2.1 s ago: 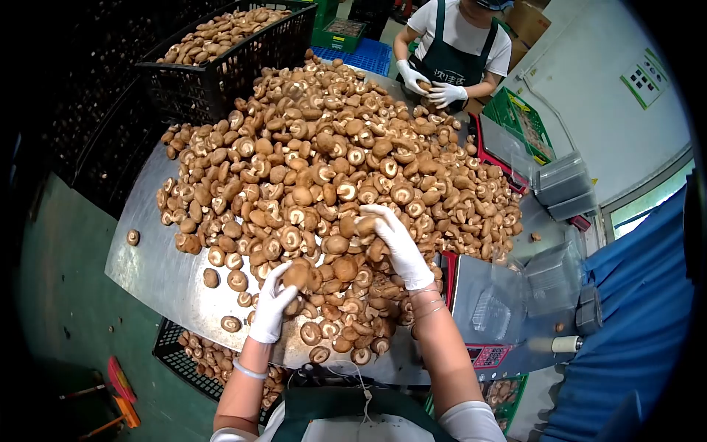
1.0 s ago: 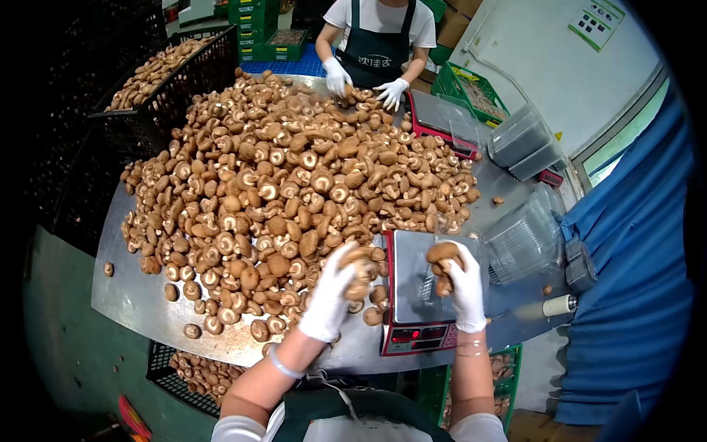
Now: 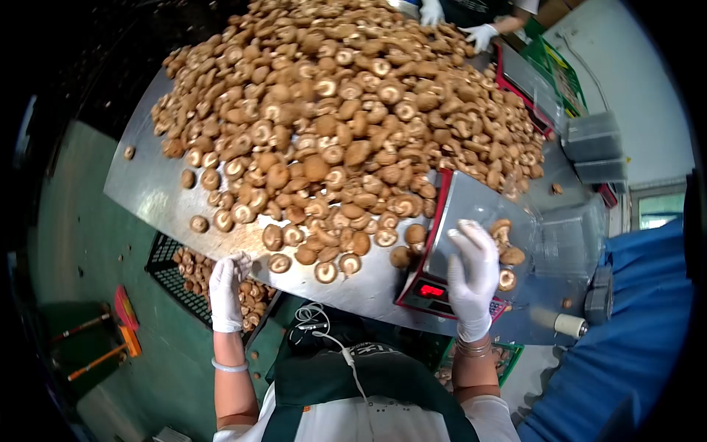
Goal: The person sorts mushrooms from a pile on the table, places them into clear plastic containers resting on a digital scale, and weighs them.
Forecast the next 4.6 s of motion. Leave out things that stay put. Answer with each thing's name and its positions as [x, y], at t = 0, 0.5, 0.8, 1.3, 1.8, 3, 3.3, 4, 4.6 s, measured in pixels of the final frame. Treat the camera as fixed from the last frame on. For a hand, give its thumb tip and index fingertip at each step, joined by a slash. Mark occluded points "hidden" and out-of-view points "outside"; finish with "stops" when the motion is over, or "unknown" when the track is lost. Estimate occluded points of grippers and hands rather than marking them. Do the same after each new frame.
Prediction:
bunch of shiitake mushrooms: hidden hidden hidden hidden hidden [280, 151] [267, 151] [258, 157] [278, 114]
handful of shiitake mushrooms: hidden hidden hidden hidden hidden [235, 140] [219, 151] [225, 173] [238, 186]
left hand: [230, 260]/[243, 255] [259, 327]/[264, 318] [272, 322]/[275, 311] [218, 257]/[217, 250] [202, 236]/[201, 227] [237, 151]/[229, 127] [201, 152]/[226, 147] [204, 165]/[235, 166] [220, 175]/[241, 167]
right hand: [453, 257]/[453, 238] [316, 286]/[309, 269] [311, 298]/[308, 281] [330, 310]/[332, 295] [285, 196]/[290, 185] [276, 161]/[273, 138] [266, 135]/[261, 129] [271, 133]/[254, 134] [277, 118]/[276, 114]

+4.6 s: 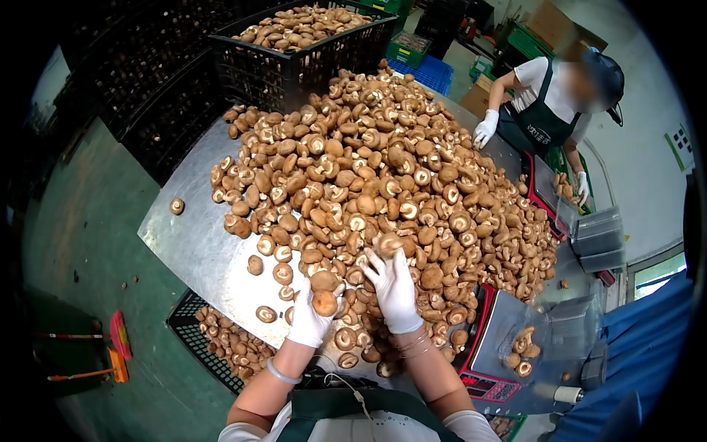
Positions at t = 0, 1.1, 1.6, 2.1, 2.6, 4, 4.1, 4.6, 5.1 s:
black smartphone: hidden hidden hidden [437, 425] outside hidden hidden hidden hidden
bunch of shiitake mushrooms: [388, 245] [395, 383] [423, 409] [449, 435] [463, 422] [442, 421] [437, 418] [408, 388] hidden
handful of shiitake mushrooms: [324, 292] hidden hidden hidden hidden hidden hidden hidden [347, 352]
left hand: [307, 279]/[326, 273] [338, 404]/[335, 400] [373, 426]/[363, 423] outside/[410, 438] outside/[440, 435] outside outside [369, 386]/[376, 369] [324, 341]/[359, 335]
right hand: [394, 253]/[380, 239] [400, 373]/[387, 357] [423, 405]/[418, 389] [460, 423]/[451, 403] [462, 420]/[452, 409] [453, 411]/[436, 401] [450, 408]/[433, 398] [410, 394]/[409, 369] [410, 326]/[409, 314]

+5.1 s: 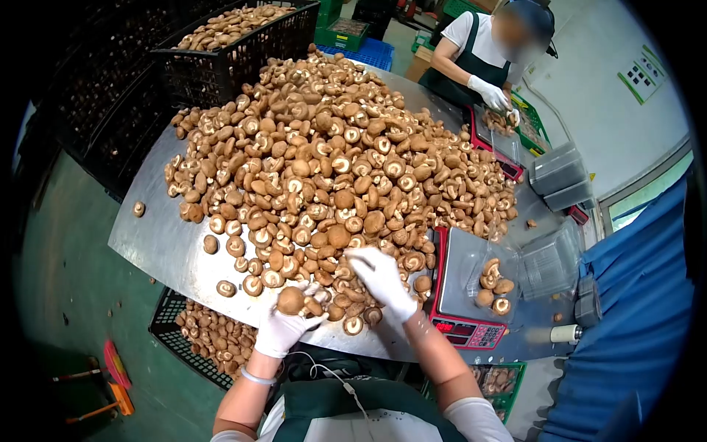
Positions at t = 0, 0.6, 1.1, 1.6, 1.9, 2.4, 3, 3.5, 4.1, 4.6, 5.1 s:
handful of shiitake mushrooms: [296, 302] [310, 277] [336, 265] [336, 229] [343, 226] [266, 238] [358, 235] [361, 230] [429, 272] [522, 291] hidden
pair of large brown mushrooms: hidden hidden hidden hidden hidden hidden hidden [315, 155] [399, 243] [463, 266] [494, 272]
left hand: [271, 292]/[307, 284] [283, 248]/[319, 252] [344, 242]/[342, 223] [324, 233]/[335, 212] [340, 237]/[337, 209] [246, 211]/[266, 207] [314, 159]/[327, 137] [311, 148]/[307, 139] [386, 229]/[397, 226] [458, 247]/[463, 250] [493, 261]/[490, 255]
right hand: [353, 266]/[350, 254] [374, 231]/[384, 213] [360, 220]/[361, 204] [369, 189]/[370, 173] [348, 225]/[347, 204] [291, 244]/[285, 224] [362, 225]/[346, 218] [371, 218]/[356, 210] [441, 261]/[434, 247] [513, 296]/[525, 281] [513, 297]/[518, 294]

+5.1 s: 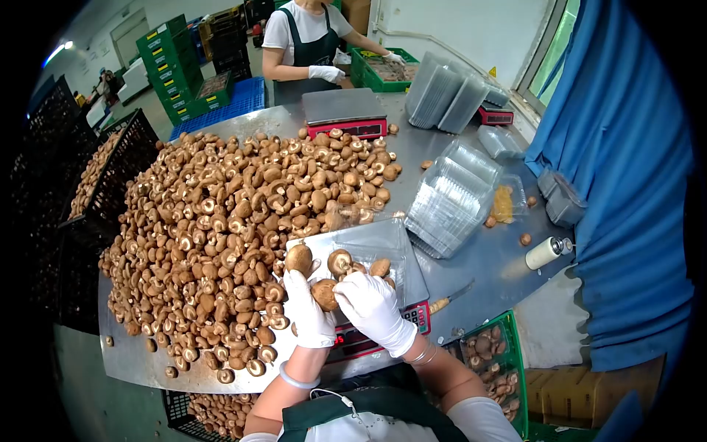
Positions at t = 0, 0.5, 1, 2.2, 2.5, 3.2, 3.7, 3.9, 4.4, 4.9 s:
clear plastic clamshell container: [362, 267] [362, 267] [362, 267] [355, 271] [359, 275] [368, 279] [378, 282] [372, 282] stops
pair of large brown mushrooms: [312, 277] [319, 296] [318, 303] hidden hidden hidden hidden hidden hidden hidden
left hand: [286, 272]/[304, 259] [297, 286]/[311, 273] [326, 318]/[314, 291] [209, 263]/[195, 247] [229, 228]/[216, 210] [336, 305]/[324, 260] [354, 274]/[353, 253] [298, 278]/[305, 268] [320, 306]/[322, 294] [334, 310]/[330, 304]
right hand: [339, 298]/[340, 293] [346, 306]/[344, 275] [330, 301]/[332, 292] [368, 284]/[372, 262] [395, 280]/[401, 262] [399, 292]/[408, 269] [390, 303]/[400, 264] [417, 275]/[428, 243] [414, 260]/[412, 244] [414, 295]/[408, 297]

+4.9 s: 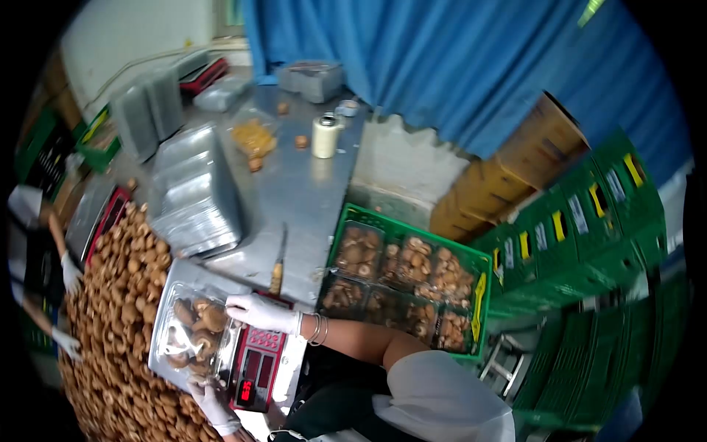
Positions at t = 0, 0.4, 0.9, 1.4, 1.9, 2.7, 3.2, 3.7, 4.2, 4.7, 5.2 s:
clear plastic clamshell container: [197, 335] [390, 270] [488, 285] hidden hidden hidden hidden hidden hidden hidden hidden
clear plastic clamshell container: hidden hidden hidden hidden hidden [197, 157] [190, 296] [193, 349] [208, 350] [199, 339] [199, 339]
clear plastic clamshell container: hidden hidden hidden hidden hidden hidden hidden hidden [116, 50] [132, 141] [172, 215]
stack of clear plastic containers: [197, 193] [197, 193] [197, 193] [197, 193] [192, 201] [187, 202] [187, 202] [187, 202] [187, 202] [187, 202] [189, 215]
left hand: [211, 378]/[204, 378] [287, 362]/[282, 342] [246, 369]/[245, 357] [245, 396]/[240, 383] outside outside outside [196, 438]/[172, 429] [185, 402]/[167, 387] [189, 421]/[174, 415] outside
right hand: [230, 310]/[232, 313] [433, 258]/[430, 259] [510, 266]/[513, 268] [406, 178]/[405, 176] [196, 200]/[206, 196] [192, 138]/[196, 143] [215, 354]/[214, 353] [202, 387]/[204, 383] [209, 53]/[199, 80] [161, 113]/[167, 110] [193, 234]/[182, 217]

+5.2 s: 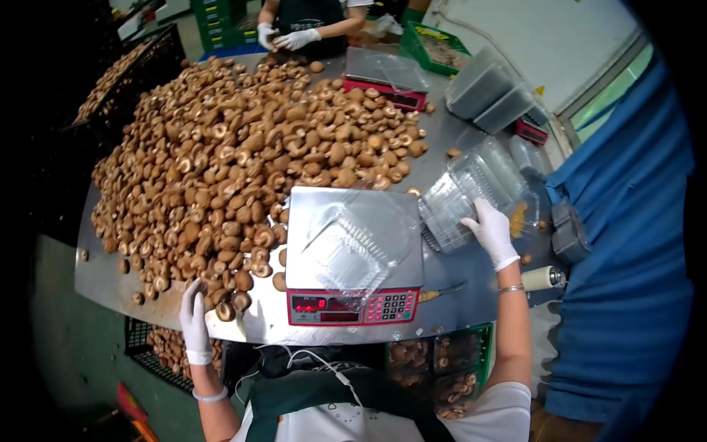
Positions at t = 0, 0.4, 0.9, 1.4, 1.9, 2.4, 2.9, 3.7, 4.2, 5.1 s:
large brown mushroom: hidden hidden hidden [197, 247] [193, 250] [170, 288] [161, 285] [135, 320] hidden hidden
few brown mushrooms: hidden hidden hidden hidden hidden [211, 267] [191, 281] [172, 287] [215, 274] [333, 239]
left hand: [196, 295]/[197, 283] [181, 314]/[183, 304] [162, 303]/[160, 297] [186, 310]/[194, 297] [142, 320]/[146, 307] [156, 281]/[174, 269] [147, 277]/[162, 268] [134, 315]/[140, 302] [154, 303]/[157, 288] [172, 289]/[173, 275]
right hand: [463, 220]/[474, 204] [504, 245]/[506, 232] [334, 276]/[331, 265] [200, 305]/[205, 288] [186, 263]/[191, 241] [211, 276]/[213, 257] [199, 273]/[190, 265] [167, 289]/[162, 266] [195, 237]/[185, 223] [332, 244]/[338, 231]

